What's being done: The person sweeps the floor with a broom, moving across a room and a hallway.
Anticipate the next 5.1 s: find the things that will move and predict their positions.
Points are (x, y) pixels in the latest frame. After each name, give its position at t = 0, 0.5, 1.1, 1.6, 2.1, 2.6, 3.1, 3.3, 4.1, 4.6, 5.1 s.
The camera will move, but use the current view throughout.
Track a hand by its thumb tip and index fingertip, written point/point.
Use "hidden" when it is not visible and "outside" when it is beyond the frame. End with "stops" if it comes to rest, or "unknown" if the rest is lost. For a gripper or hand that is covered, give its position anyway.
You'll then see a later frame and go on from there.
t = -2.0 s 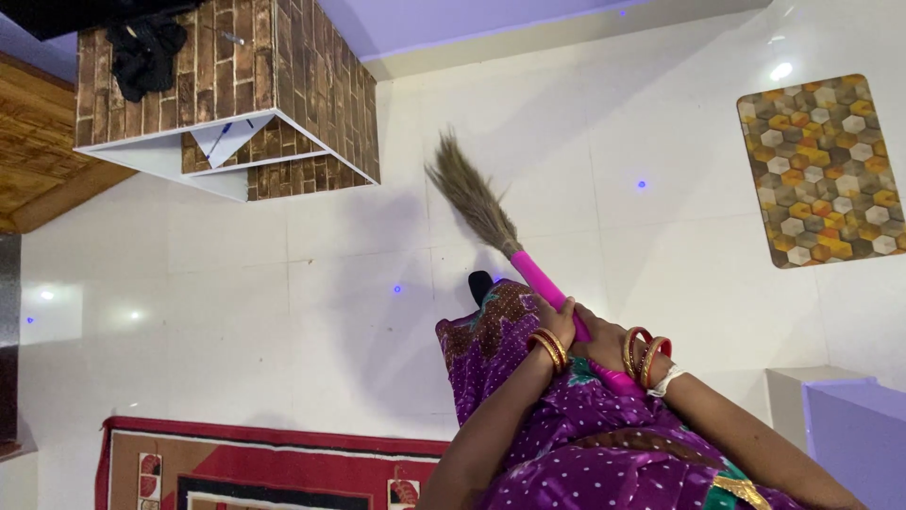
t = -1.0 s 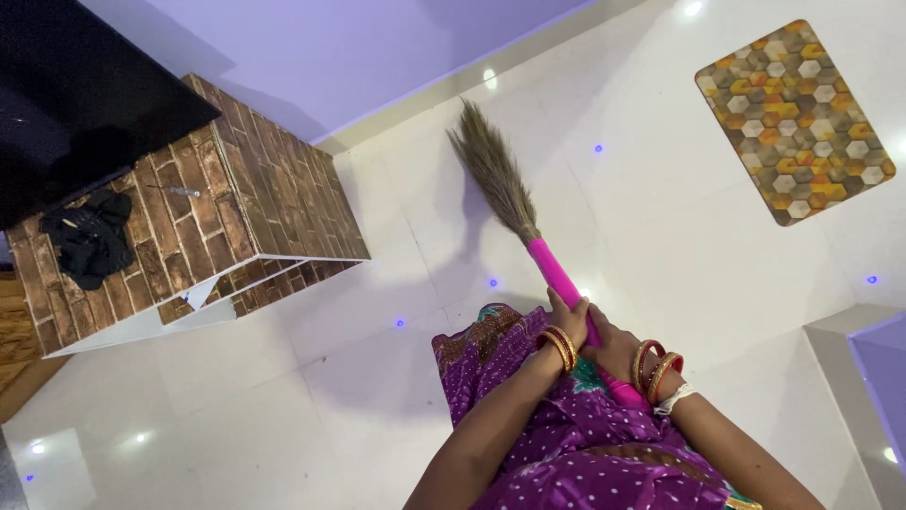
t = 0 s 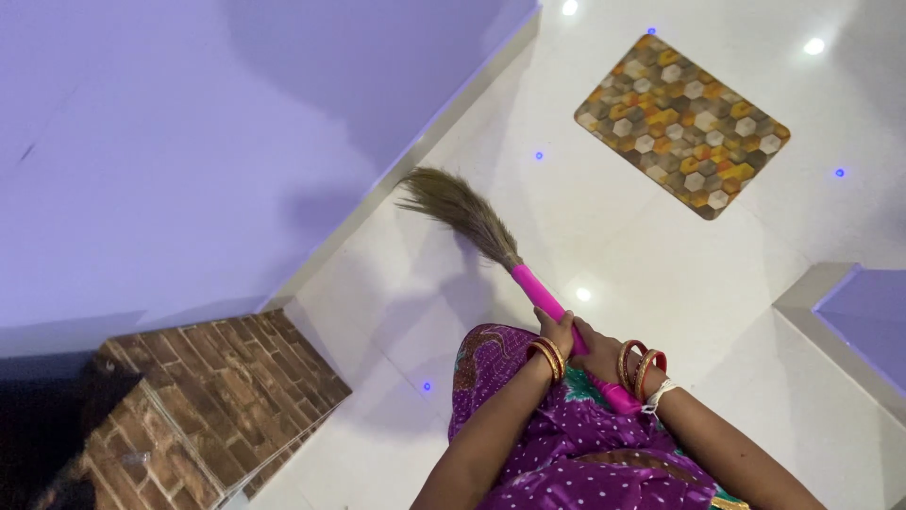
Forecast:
grass broom with pink handle: (521, 273) (525, 280) (548, 306) (502, 387) (507, 303) (552, 277) (528, 197) (518, 192) (622, 184) (647, 180) (703, 35)
left hand: (569, 311)/(533, 307) (553, 327)/(519, 308) (526, 375)/(515, 331) (484, 439)/(480, 394) (501, 372)/(486, 328) (549, 334)/(532, 302) (550, 260)/(519, 236) (554, 250)/(517, 237) (659, 238)/(617, 230) (700, 213)/(652, 216) (743, 94)/(697, 92)
right hand: (572, 365)/(575, 315) (529, 368)/(551, 327) (479, 402)/(529, 387) (433, 456)/(477, 447) (452, 400)/(502, 377) (505, 350)/(548, 334) (518, 293)/(550, 259) (543, 295)/(558, 252) (680, 284)/(684, 233) (725, 229)/(712, 201) (752, 120)/(762, 80)

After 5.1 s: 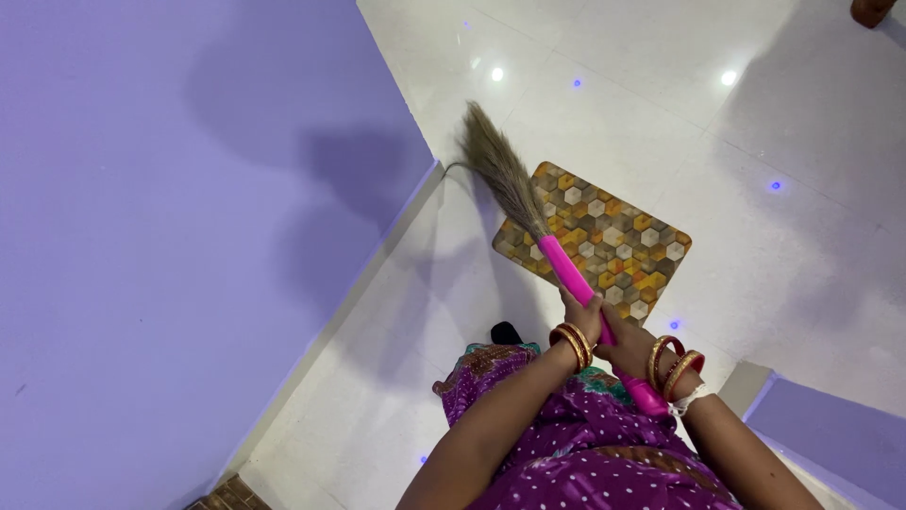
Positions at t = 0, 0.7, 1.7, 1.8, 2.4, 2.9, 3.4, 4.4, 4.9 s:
grass broom with pink handle: (549, 246) (571, 208) (590, 156) (574, 141) (614, 47) (518, 56) outside (471, 18) (507, 87)
left hand: (596, 293)/(562, 279) (616, 234)/(582, 238) (629, 186)/(591, 190) (614, 173)/(576, 175) (665, 92)/(618, 92) (565, 81)/(528, 96) (576, 7)/(538, 23) (514, 0)/(495, 42) (542, 70)/(527, 112)
right hand: (594, 350)/(601, 298) (623, 260)/(616, 234) (640, 202)/(631, 186) (624, 191)/(621, 167) (659, 115)/(665, 88) (571, 80)/(567, 69) (580, 10)/outside outside (582, 43)/(558, 62)

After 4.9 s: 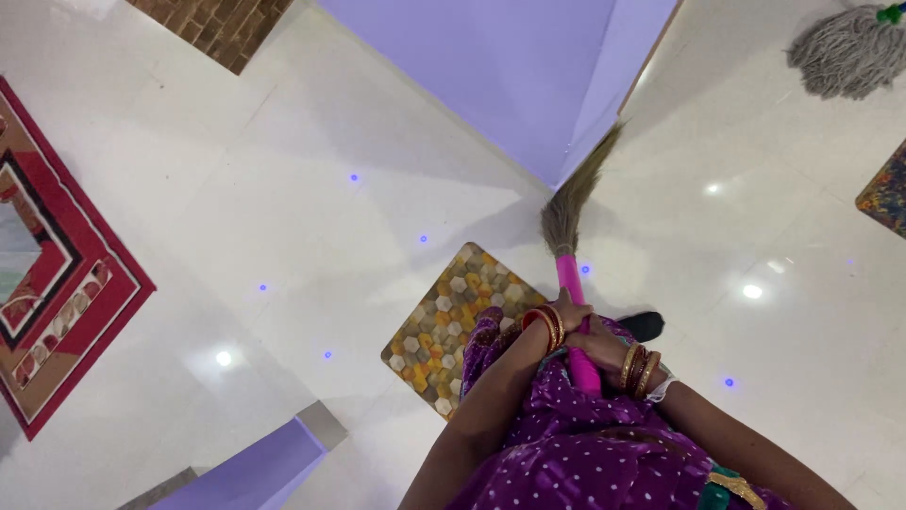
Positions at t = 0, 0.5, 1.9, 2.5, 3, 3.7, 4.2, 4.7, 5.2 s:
grass broom with pink handle: (566, 264) (461, 301) (326, 247) (309, 299) (228, 275) (232, 331) (161, 291) (188, 352) (127, 350)
left hand: (591, 306)/(558, 286) (487, 328)/(476, 319) (379, 237)/(371, 252) (332, 259)/(341, 292) (273, 250)/(277, 269) (247, 288)/(271, 314) (199, 259)/(210, 280) (209, 312)/(231, 336) (155, 321)/(172, 342)
right hand: (565, 340)/(567, 317) (455, 369)/(463, 347) (398, 257)/(372, 226) (335, 268)/(324, 259) (267, 270)/(251, 250) (238, 280)/(234, 288) (177, 265)/(171, 260) (175, 312)/(181, 316) (143, 338)/(148, 320)

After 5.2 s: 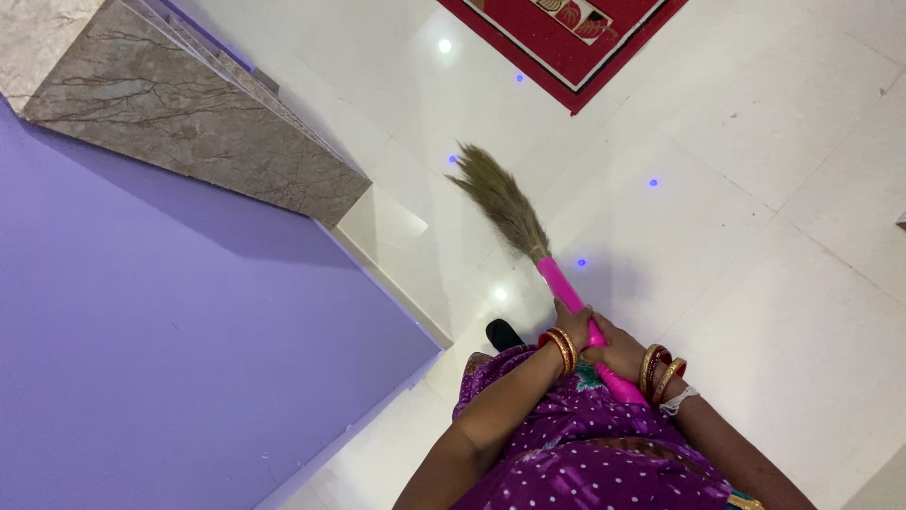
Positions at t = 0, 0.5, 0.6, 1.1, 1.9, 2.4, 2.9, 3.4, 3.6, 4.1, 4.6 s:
grass broom with pink handle: (548, 268) (465, 271) (460, 285) (496, 236) (448, 171) (491, 130) (501, 169) (596, 204) (651, 201) (696, 283) (656, 197)
left hand: (588, 308)/(552, 297) (512, 299)/(484, 297) (508, 304)/(478, 309) (531, 272)/(503, 263) (488, 193)/(469, 198) (522, 164)/(496, 165) (515, 221)/(492, 206) (583, 256)/(569, 233) (621, 256)/(610, 231) (626, 317)/(640, 288) (606, 234)/(614, 210)
right hand: (584, 357)/(593, 310) (518, 345)/(515, 296) (510, 349)/(507, 303) (519, 317)/(531, 273) (491, 208)/(485, 185) (504, 175)/(522, 158) (483, 223)/(518, 210) (551, 250)/(589, 246) (583, 255)/(629, 253) (593, 288)/(631, 314) (586, 196)/(613, 218)

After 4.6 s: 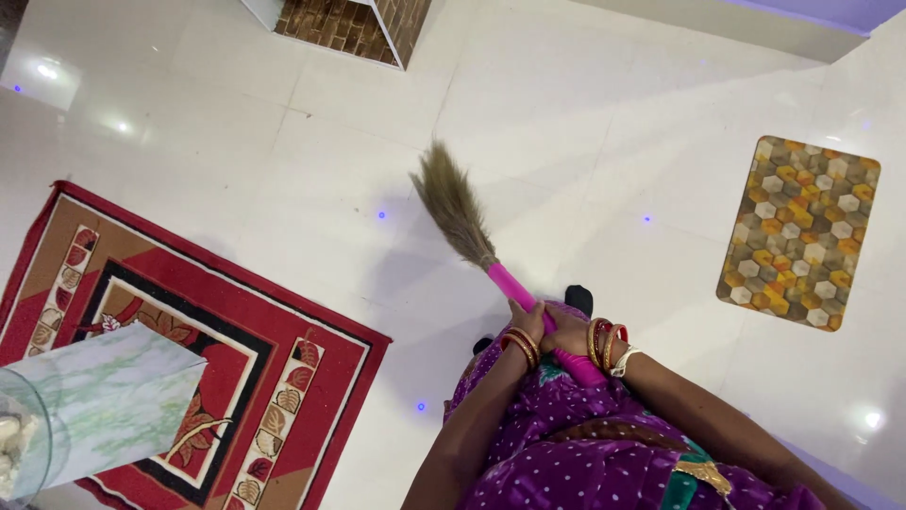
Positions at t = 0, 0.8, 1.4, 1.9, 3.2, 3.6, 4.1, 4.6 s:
grass broom with pink handle: (498, 272) (561, 201) (602, 123) (544, 120) (440, 123) (381, 72) (401, 154) (302, 122)
left hand: (541, 298)/(508, 294) (602, 240)/(565, 227) (638, 182)/(598, 169) (589, 157)/(554, 159) (473, 83)/(468, 126) (432, 52)/(419, 87) (408, 115)/(417, 159) (347, 92)/(346, 128)
right hand: (543, 348)/(540, 306) (597, 275)/(602, 240) (642, 207)/(649, 171) (588, 170)/(585, 146) (494, 58)/(470, 70) (460, 28)/(418, 33) (427, 82)/(414, 105) (351, 73)/(330, 81)

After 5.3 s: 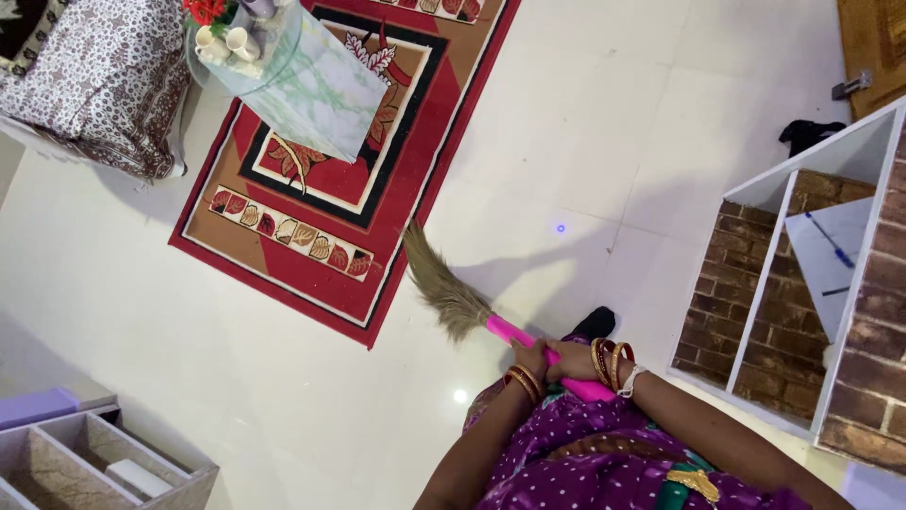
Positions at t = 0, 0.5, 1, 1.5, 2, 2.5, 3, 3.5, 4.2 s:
grass broom with pink handle: (497, 324) (574, 228) (573, 179) (597, 114) (621, 168) (517, 313) (500, 220) (577, 124) (571, 64)
left hand: (543, 332)/(508, 330) (616, 264)/(580, 257) (613, 207)/(581, 200) (599, 175)/(575, 162) (575, 236)/(568, 229) (455, 340)/(462, 324) (473, 263)/(469, 248) (531, 182)/(534, 173) (551, 118)/(547, 114)
right hand: (549, 378)/(543, 338) (616, 298)/(622, 259) (605, 228)/(610, 210) (570, 169)/(606, 156) (536, 219)/(584, 227) (416, 298)/(448, 323) (429, 237)/(459, 251) (487, 153)/(527, 160) (517, 96)/(541, 105)

